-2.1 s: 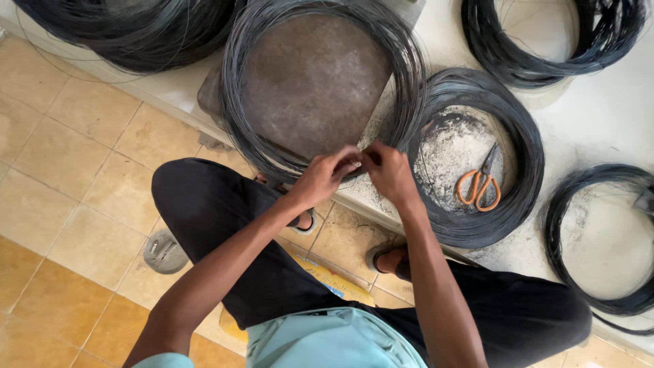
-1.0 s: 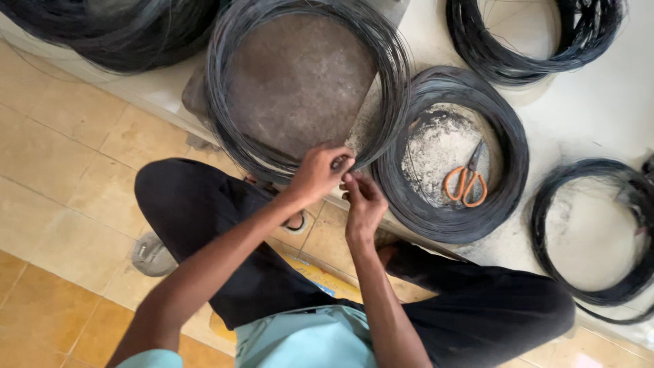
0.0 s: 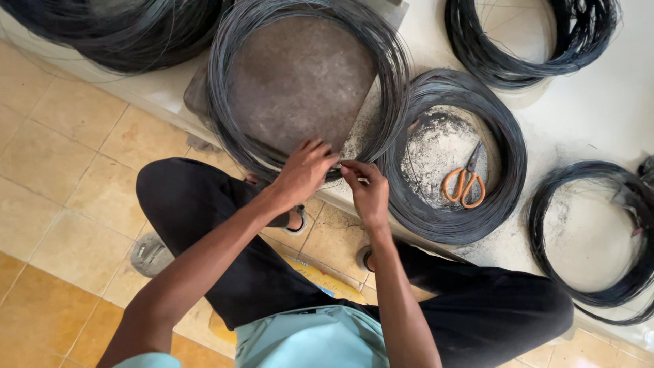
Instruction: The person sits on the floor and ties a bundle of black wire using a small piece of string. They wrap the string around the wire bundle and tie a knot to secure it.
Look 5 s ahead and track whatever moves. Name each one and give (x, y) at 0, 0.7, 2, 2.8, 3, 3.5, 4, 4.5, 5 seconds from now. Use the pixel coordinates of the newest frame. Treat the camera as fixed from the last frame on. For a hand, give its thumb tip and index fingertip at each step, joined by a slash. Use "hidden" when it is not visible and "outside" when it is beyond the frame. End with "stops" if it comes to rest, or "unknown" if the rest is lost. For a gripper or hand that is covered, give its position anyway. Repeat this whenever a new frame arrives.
orange-handled scissors: (466, 181) (466, 181) (466, 181) (466, 181) (466, 181) (466, 181) (466, 177) (420, 216) (366, 193)
short thin tie wire: (339, 164) (340, 176) (345, 169) (354, 162) (354, 161) (354, 154) (352, 146) (353, 149) (358, 155)
left hand: (325, 172)/(338, 162) (336, 167)/(346, 165) (339, 175)/(350, 168) (356, 160)/(348, 158) (355, 157)/(353, 152) (356, 158)/(344, 152) (355, 154)/(353, 141) (354, 143)/(356, 142) (367, 146)/(367, 148)
right hand: (341, 170)/(346, 161) (343, 178)/(342, 179) (347, 171)/(348, 164) (352, 167)/(352, 164) (351, 166)/(354, 160) (373, 171)/(375, 165) (446, 192)/(463, 195) (408, 226)/(410, 200) (352, 203)/(370, 189)

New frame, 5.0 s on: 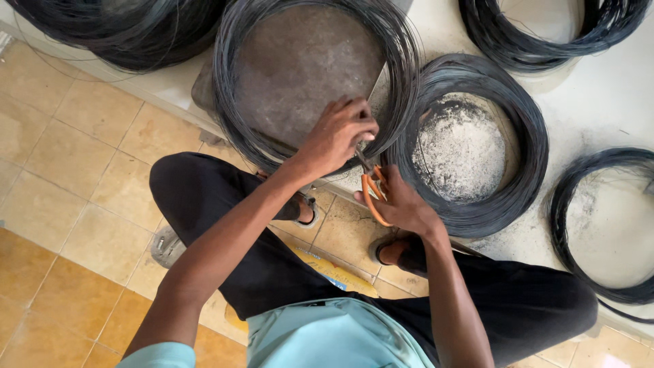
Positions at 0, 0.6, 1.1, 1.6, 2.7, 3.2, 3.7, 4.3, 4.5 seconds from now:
orange-handled scissors: (372, 184) (369, 186) (366, 193) (456, 178) stops
short thin tie wire: (363, 145) (372, 146) (375, 138) (349, 80) (315, 96) (315, 96) (315, 96) hidden hidden
left hand: (372, 136)/(373, 138) (378, 136)/(379, 140) (386, 129)/(383, 131) (346, 113)/(348, 112) (341, 180)/(347, 154) (349, 170)/(348, 161) (349, 169)/(349, 161) (287, 91)/(286, 88) (304, 81)/(303, 60)
right hand: (358, 195)/(378, 180) (364, 177)/(382, 180) (362, 178)/(377, 185) (445, 184)/(459, 188) (356, 144)/(368, 144) (362, 171)/(358, 156) (354, 171)/(358, 157) (317, 101)/(328, 104) (324, 104)/(332, 102)

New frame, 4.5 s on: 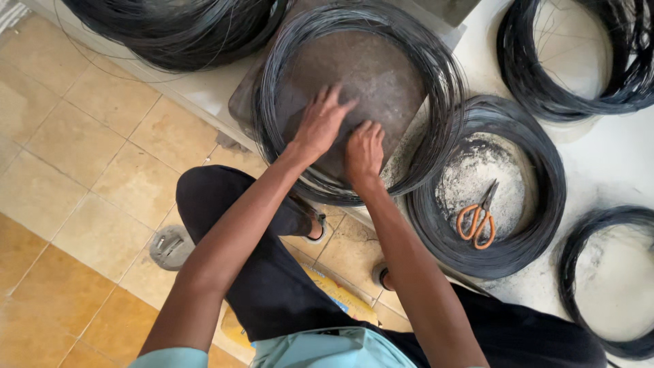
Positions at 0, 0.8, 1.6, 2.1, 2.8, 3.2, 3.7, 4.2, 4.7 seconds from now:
loose coil of black wire: (358, 102) (358, 108) (352, 108) (356, 112) (345, 96) (348, 112) (350, 122) (353, 106) (338, 131)
left hand: (349, 112)/(349, 90) (311, 56)/(296, 26) (289, 126)/(261, 112) (307, 155)/(293, 145) (331, 177)/(329, 172) (375, 196)/(375, 188) (359, 203)/(370, 192) (342, 205)/(346, 186) (319, 223)/(319, 216)
right hand: (358, 132)/(365, 131) (407, 186)/(402, 201) (464, 169)/(447, 183) (395, 194)/(395, 208) (421, 171)/(407, 180) (422, 171)/(423, 171) (394, 191)/(401, 197) (464, 113)/(461, 115) (439, 77)/(441, 63)

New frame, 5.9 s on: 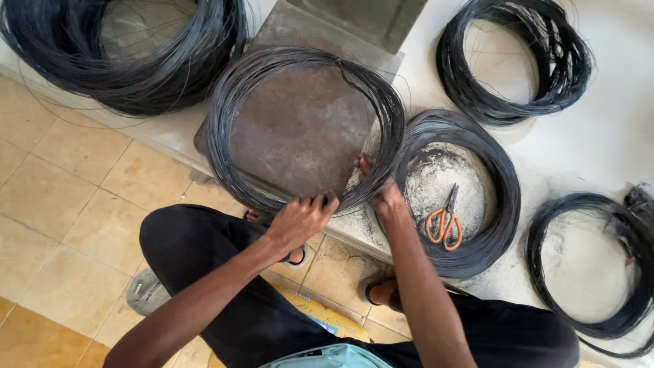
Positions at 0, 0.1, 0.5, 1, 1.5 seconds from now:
left hand: (323, 210)/(330, 200) (321, 211)/(330, 201) (352, 154)/(348, 160) (346, 156)/(341, 157) (367, 134)/(362, 135)
right hand: (356, 159)/(363, 161) (362, 159)/(362, 157) (356, 164)/(357, 161) (355, 162)/(355, 155) (388, 163)/(371, 166)

